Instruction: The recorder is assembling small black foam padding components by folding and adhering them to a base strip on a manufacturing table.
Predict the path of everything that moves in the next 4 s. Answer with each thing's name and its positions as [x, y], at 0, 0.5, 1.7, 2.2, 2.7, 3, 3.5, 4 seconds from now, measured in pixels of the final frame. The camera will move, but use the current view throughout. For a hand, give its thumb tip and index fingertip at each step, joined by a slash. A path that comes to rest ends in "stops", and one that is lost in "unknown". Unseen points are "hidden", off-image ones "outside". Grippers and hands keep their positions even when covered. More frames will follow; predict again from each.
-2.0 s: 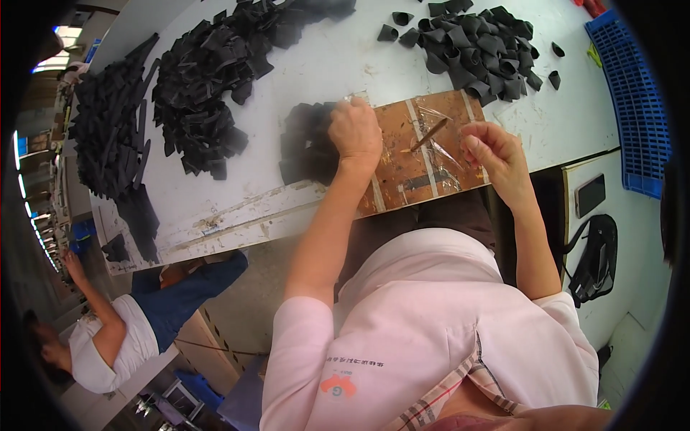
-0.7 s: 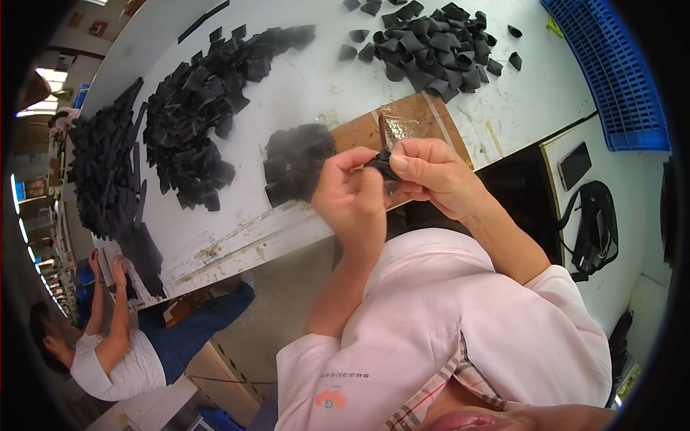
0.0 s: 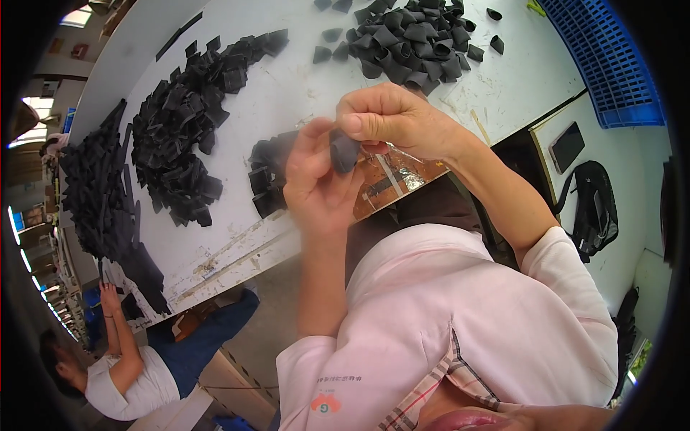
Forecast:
small black fabric sleeve: [344, 151] [345, 140] [337, 142] [338, 131] [336, 146] [336, 132] [357, 154] [377, 166]
left hand: [320, 154]/[323, 116] [328, 135]/[318, 113] [328, 148]/[319, 127] [328, 130]/[325, 131] [322, 141]/[324, 142] [312, 150]/[306, 132] [356, 170]/[348, 165] [377, 185]/[373, 190]
right hand: [341, 121]/[364, 142] [349, 119]/[360, 124] [366, 136]/[363, 132] [358, 139]/[365, 131] [354, 151]/[363, 144] [362, 134]/[375, 135] [384, 162]/[388, 172] [397, 166]/[392, 156]

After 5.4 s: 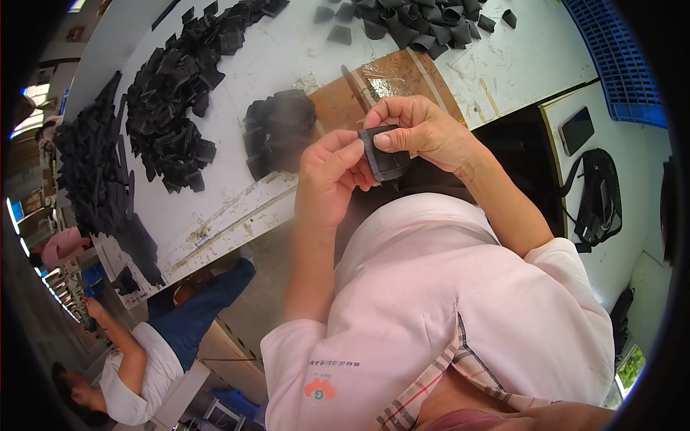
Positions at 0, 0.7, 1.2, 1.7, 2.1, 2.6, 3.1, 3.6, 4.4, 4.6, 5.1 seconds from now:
small black fabric sleeve: [385, 153] [394, 125] [376, 107] [389, 139] [386, 132] [384, 138] [384, 145] [369, 127] [346, 107] [355, 104] [348, 92]
left hand: [347, 140]/[364, 140] [378, 138]/[374, 140] [380, 134]/[376, 133] [379, 136]/[379, 140] [383, 134]/[380, 137] [370, 137]/[368, 141] [373, 140]/[370, 143] [357, 127]/[351, 121] [307, 118]/[316, 80] [329, 101]/[328, 79] [329, 86]/[303, 63]
right hand: [376, 139]/[373, 128] [384, 134]/[394, 113] [391, 124]/[390, 122] [390, 125]/[394, 120] [391, 123]/[396, 124] [391, 126]/[399, 123] [388, 130]/[397, 128] [376, 127]/[383, 119] [344, 68]/[362, 99] [350, 62]/[363, 93] [353, 63]/[364, 78]

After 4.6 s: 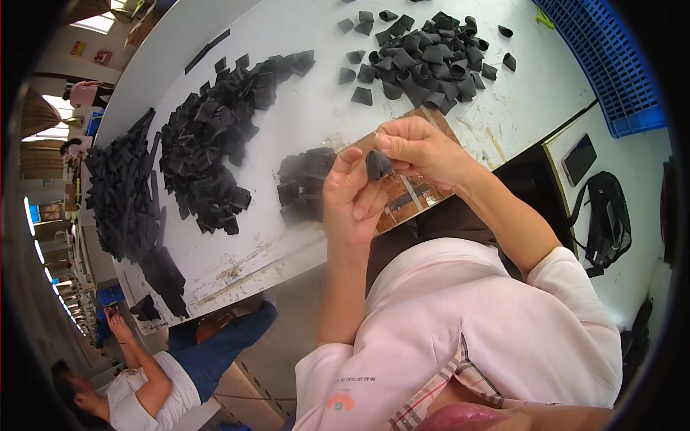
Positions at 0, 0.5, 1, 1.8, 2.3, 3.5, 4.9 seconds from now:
small black fabric sleeve: [377, 165] [371, 155] [351, 154] [374, 146] [427, 103] hidden hidden
small black fabric sleeve: hidden hidden hidden hidden hidden [388, 188] [399, 179]
left hand: [355, 162]/[355, 144] [356, 151]/[335, 131] [321, 161]/[321, 154] [368, 151]/[367, 148] [352, 197]/[353, 198] [375, 187]/[374, 187] [396, 184]/[391, 174]
right hand: [373, 131]/[384, 156] [375, 131]/[384, 141] [373, 164]/[372, 145] [382, 151]/[385, 147] [439, 81]/[429, 92] [386, 204]/[385, 188] [408, 170]/[410, 177]

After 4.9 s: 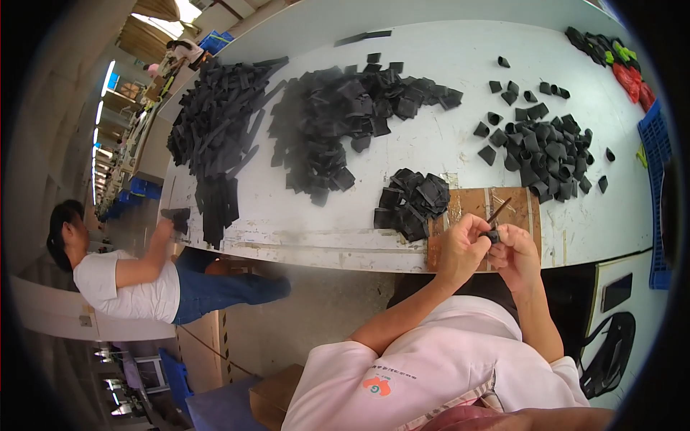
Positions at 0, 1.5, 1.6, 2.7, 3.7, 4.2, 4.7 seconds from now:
small black fabric sleeve: [493, 235] [499, 206] [500, 206] [491, 199] hidden hidden hidden
left hand: [489, 237]/[489, 228] [494, 199]/[495, 189] [492, 197]/[493, 188] [476, 196]/[474, 195] [407, 215]/[405, 210] [467, 222]/[467, 216] [479, 226]/[482, 228]
right hand: [503, 231]/[502, 237] [496, 218]/[504, 197] [496, 217]/[504, 196] [508, 197]/[510, 197] [473, 247]/[475, 245] [490, 239]/[499, 235] [498, 249]/[503, 243]

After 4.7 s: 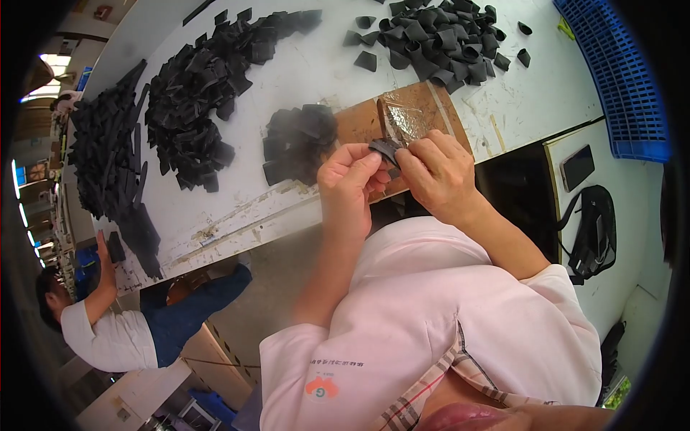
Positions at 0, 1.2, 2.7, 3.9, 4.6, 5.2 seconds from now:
small black fabric sleeve: [386, 152] [404, 152] [378, 120] [353, 116] [360, 120] [386, 131]
left hand: [371, 151]/[376, 152] [391, 155]/[389, 144] [365, 119]/[346, 90] [316, 118]/[322, 108] [329, 119]/[341, 114] [379, 148]/[373, 144]
right hand: [408, 168]/[410, 160] [413, 143]/[415, 142] [394, 107]/[394, 101] [382, 127]/[385, 108] [385, 120]/[389, 117] [400, 144]/[397, 164]

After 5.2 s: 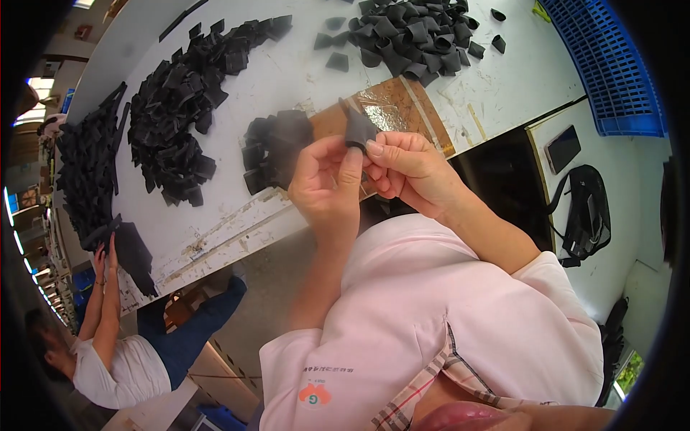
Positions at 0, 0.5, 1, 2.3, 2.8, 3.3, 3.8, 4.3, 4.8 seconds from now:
small black fabric sleeve: hidden hidden [289, 189] [359, 168] [348, 138] [346, 122] [346, 122] [329, 121] [334, 114]
left hand: [353, 148]/[346, 144] [260, 184]/[243, 178] [273, 190]/[273, 184] [346, 172]/[334, 157] [320, 139]/[321, 115] [321, 123]/[322, 105] [324, 110]/[324, 102] [296, 124]/[303, 117] [297, 117]/[304, 111]
right hand: [374, 141]/[373, 162] [439, 40]/[424, 54] [340, 199]/[347, 186] [369, 161]/[372, 156] [353, 113]/[362, 138] [343, 98]/[354, 125] [346, 145]/[359, 113] [353, 128]/[366, 120] [360, 115]/[365, 108]

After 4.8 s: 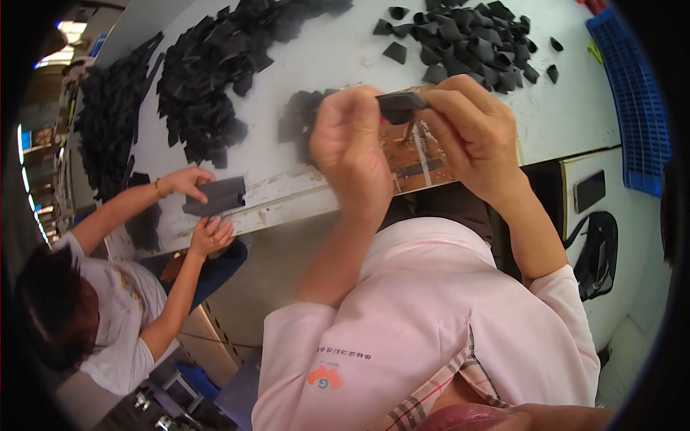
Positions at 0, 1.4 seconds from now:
small black fabric sleeve: [400, 107] [445, 76]
left hand: [362, 100]/[369, 96] [422, 118]/[414, 100]
right hand: [424, 114]/[431, 108] [448, 98]/[456, 104]

